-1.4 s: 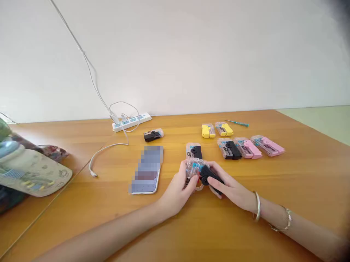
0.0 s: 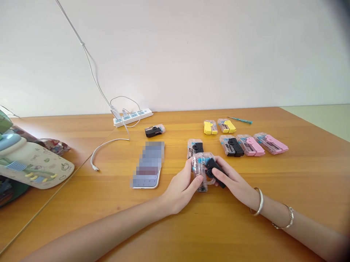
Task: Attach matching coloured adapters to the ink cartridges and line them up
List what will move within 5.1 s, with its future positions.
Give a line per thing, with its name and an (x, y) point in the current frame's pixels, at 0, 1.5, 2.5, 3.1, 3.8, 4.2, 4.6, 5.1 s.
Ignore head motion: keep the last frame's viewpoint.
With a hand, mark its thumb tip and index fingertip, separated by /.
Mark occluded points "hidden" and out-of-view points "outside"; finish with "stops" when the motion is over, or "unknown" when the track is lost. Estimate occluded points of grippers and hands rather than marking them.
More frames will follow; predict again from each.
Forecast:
clear cartridge with black adapter: (206, 171) (221, 150) (213, 147) stops
clear cartridge body with black end: (192, 148) (192, 148) (195, 176) (199, 183) (198, 184) (194, 184) (194, 189) (200, 194)
black plastic adapter: (199, 148) (199, 148) (204, 173) (213, 181) (218, 168) (214, 174) (214, 176) (217, 178)
left hand: (202, 174)/(202, 162) (204, 185)/(209, 172) (202, 187)/(202, 159) (208, 197)/(213, 170) (209, 202)/(213, 175) (202, 173)/(204, 160) (202, 174)/(202, 167) (203, 175)/(207, 167)
right hand: (211, 166)/(204, 163) (226, 153)/(221, 149) (213, 175)/(202, 156) (214, 195)/(203, 153) (216, 174)/(208, 162) (217, 175)/(210, 172) (215, 174)/(207, 168) (217, 175)/(207, 165)

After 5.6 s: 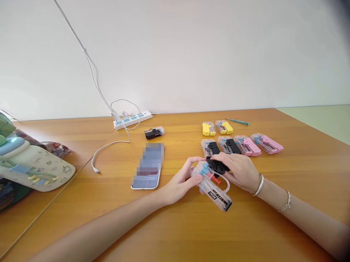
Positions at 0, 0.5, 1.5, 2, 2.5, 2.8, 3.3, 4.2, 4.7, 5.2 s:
clear cartridge body with black end: (212, 188) (207, 189) (194, 202) stops
black plastic adapter: (218, 166) (218, 167) (213, 174) (211, 163) (205, 167) (200, 165) (202, 170) (193, 161) (189, 159) (192, 159)
left hand: (205, 174)/(206, 164) (196, 171)/(200, 161) (198, 179)/(207, 179) (198, 178)/(198, 169) (204, 176)/(204, 183) (201, 172)/(205, 178) (202, 179)/(198, 190) (191, 166)/(192, 181) (187, 162)/(189, 173) (190, 163)/(200, 168)
right hand: (218, 165)/(211, 162) (215, 169)/(211, 163) (214, 178)/(203, 173) (216, 164)/(213, 158) (214, 166)/(214, 170) (207, 174)/(206, 165) (211, 176)/(213, 180) (199, 168)/(201, 171) (198, 163)/(197, 167) (205, 157)/(205, 160)

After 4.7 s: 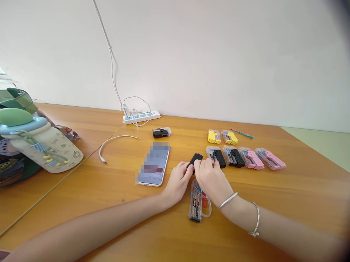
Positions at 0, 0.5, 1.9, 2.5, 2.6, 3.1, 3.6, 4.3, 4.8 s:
black plastic adapter: (195, 162) (198, 162) (206, 185) (202, 186) (201, 185) (203, 184) (201, 179) (203, 181) (206, 187)
left hand: (193, 164)/(193, 176) (196, 166)/(205, 173) (206, 183)/(211, 191) (202, 181)/(193, 190) (201, 178)/(192, 188) (202, 179)/(205, 191) (203, 176)/(210, 186) (204, 178)/(210, 187) (210, 189)/(210, 189)
right hand: (203, 167)/(201, 171) (212, 162)/(209, 165) (215, 184)/(212, 179) (211, 182)/(212, 188) (208, 179)/(211, 186) (214, 171)/(213, 180) (212, 182)/(213, 185) (217, 176)/(217, 178) (216, 186)/(215, 182)

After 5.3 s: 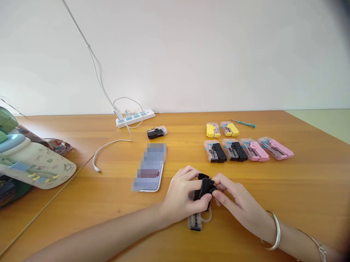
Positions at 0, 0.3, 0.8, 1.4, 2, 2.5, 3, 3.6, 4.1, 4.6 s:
clear cartridge body with black end: (196, 217) (196, 217) (196, 217) (196, 217) (196, 217) (196, 217) (196, 217) (196, 217) (193, 212) (185, 215)
black plastic adapter: (205, 188) (205, 188) (204, 180) (211, 188) (214, 191) (210, 185) (210, 186) (214, 177) (225, 163) (225, 169)
left hand: (209, 192)/(209, 195) (207, 192)/(207, 197) (205, 182)/(205, 182) (214, 196)/(218, 195) (216, 199)/(221, 199) (211, 192)/(214, 190) (214, 192)/(212, 189) (204, 184)/(209, 189) (208, 196)/(210, 181) (202, 219)/(198, 190)
right hand: (212, 188)/(213, 195) (212, 189)/(215, 198) (212, 180)/(211, 182) (217, 177)/(214, 180) (217, 180)/(216, 185) (214, 179)/(210, 179) (215, 178)/(213, 183) (219, 170)/(216, 171) (227, 156)/(221, 160) (221, 164)/(212, 164)

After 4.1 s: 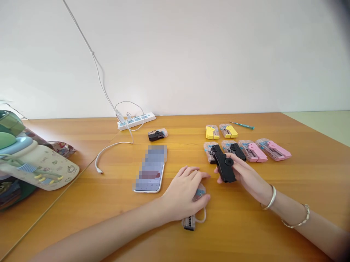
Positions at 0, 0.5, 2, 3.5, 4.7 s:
clear cartridge body with black end: (193, 210) (186, 214) (193, 192) (193, 197) (202, 179)
black plastic adapter: (224, 164) (223, 170) (213, 190) (212, 193) (213, 173)
left hand: (208, 196)/(210, 181) (202, 219)/(198, 191) (200, 174)/(198, 172) (198, 172)/(200, 177) (197, 169)/(198, 170)
right hand: (226, 157)/(220, 161) (220, 164)/(212, 165) (208, 190)/(204, 188) (206, 192)/(203, 191) (211, 197)/(199, 176)

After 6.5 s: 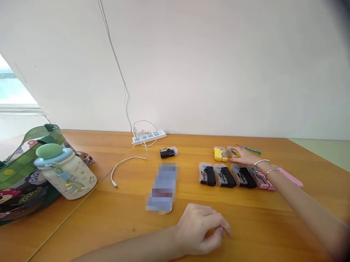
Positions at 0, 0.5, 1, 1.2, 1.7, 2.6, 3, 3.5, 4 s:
clear cartridge body with yellow end: (233, 153) (232, 152) (219, 198) (219, 200) (217, 205) (217, 216) (220, 215) (226, 214) (218, 252)
yellow plastic adapter: (239, 154) (238, 152) (227, 199) (231, 207) (228, 204) (232, 202) (233, 199) (240, 196) (237, 200)
left hand: (217, 229)/(228, 240) (219, 225)/(227, 234) (214, 198)/(213, 196) (216, 198)/(215, 194) (216, 201)/(212, 192) (221, 206)/(218, 191) (224, 206)/(220, 191) (225, 207)/(225, 191) (230, 244)/(232, 231)

